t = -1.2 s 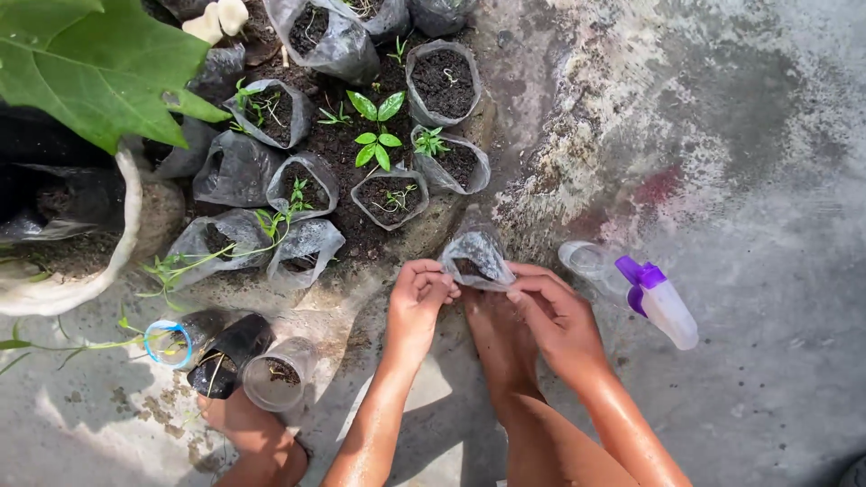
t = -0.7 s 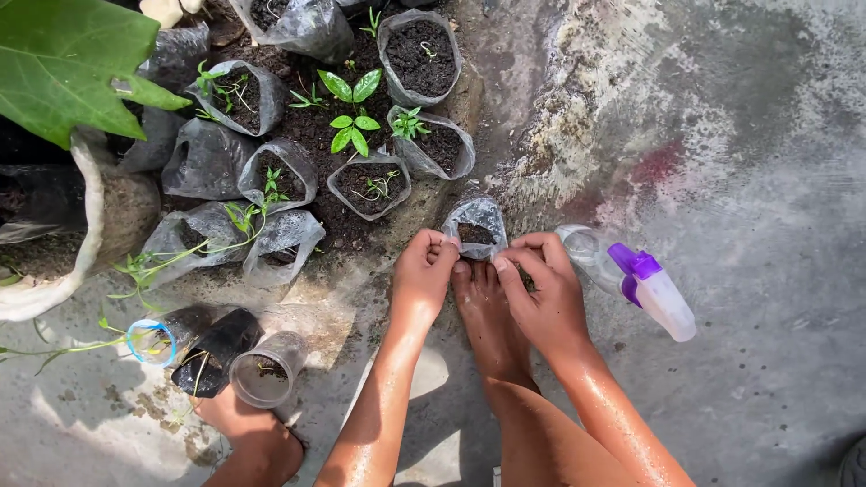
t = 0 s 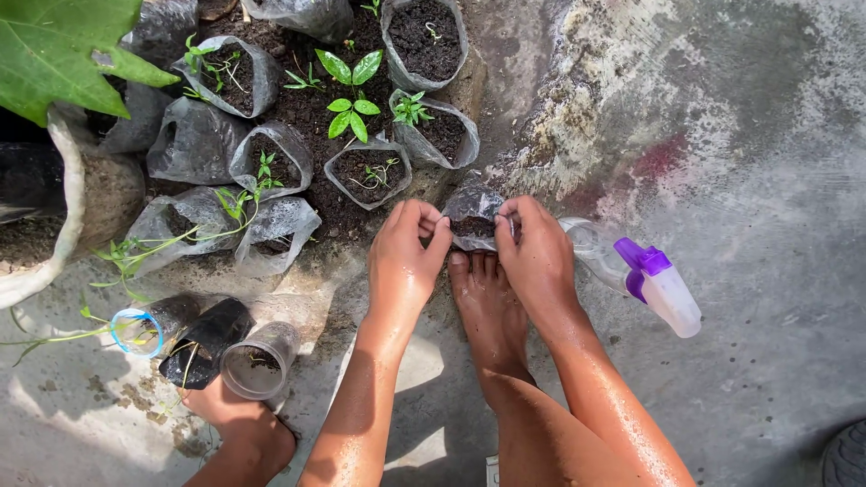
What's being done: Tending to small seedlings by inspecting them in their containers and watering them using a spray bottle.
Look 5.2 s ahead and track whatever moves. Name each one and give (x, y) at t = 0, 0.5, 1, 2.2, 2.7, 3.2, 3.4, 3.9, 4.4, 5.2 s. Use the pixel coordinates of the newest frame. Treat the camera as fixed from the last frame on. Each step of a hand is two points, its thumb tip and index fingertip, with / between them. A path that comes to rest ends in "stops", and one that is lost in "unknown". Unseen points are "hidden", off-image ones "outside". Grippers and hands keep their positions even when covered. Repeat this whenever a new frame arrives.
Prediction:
clear spray bottle with purple nozzle: (636, 269) (636, 269) (636, 269) (636, 269) (552, 323) (544, 322) (501, 293) (513, 294) (507, 295) (509, 303)
left hand: (447, 221)/(437, 225) (458, 198)/(447, 200) (462, 230)/(431, 194) (470, 254)/(437, 200) (452, 293)/(442, 271) (525, 341)/(522, 319) (511, 324)/(514, 293) (509, 317)/(514, 286) (511, 328)/(514, 298) (513, 327)/(518, 302)
right hand: (499, 222)/(509, 210) (492, 220)/(513, 190) (507, 218)/(520, 188) (608, 297)/(656, 219) (536, 321)/(535, 286) (518, 310)/(515, 285) (481, 283)/(491, 277) (490, 280)/(499, 259) (491, 285)/(497, 273) (493, 290)/(505, 283)

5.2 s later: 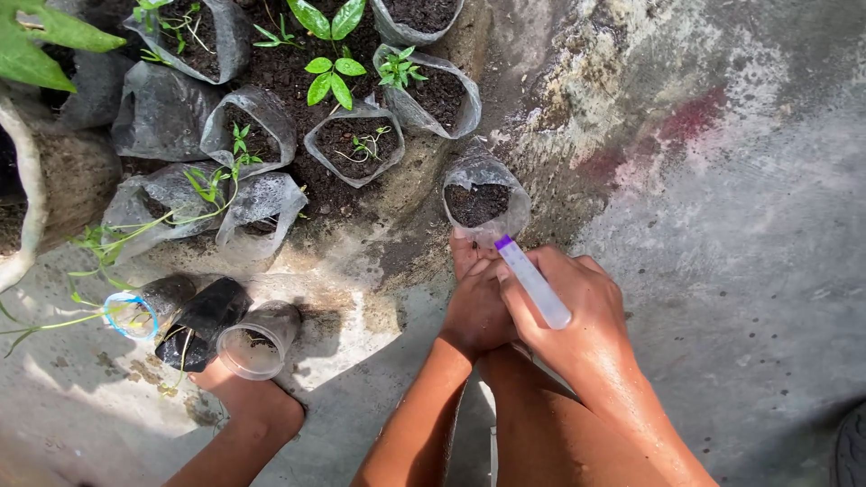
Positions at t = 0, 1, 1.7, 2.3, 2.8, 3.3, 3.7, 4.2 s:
right hand: (510, 278)/(524, 269) (514, 283)/(529, 263) (520, 280)/(535, 267) (518, 281)/(535, 270) (504, 289)/(516, 233) (501, 292)/(531, 210) (501, 289)/(520, 217) (508, 289)/(530, 216)

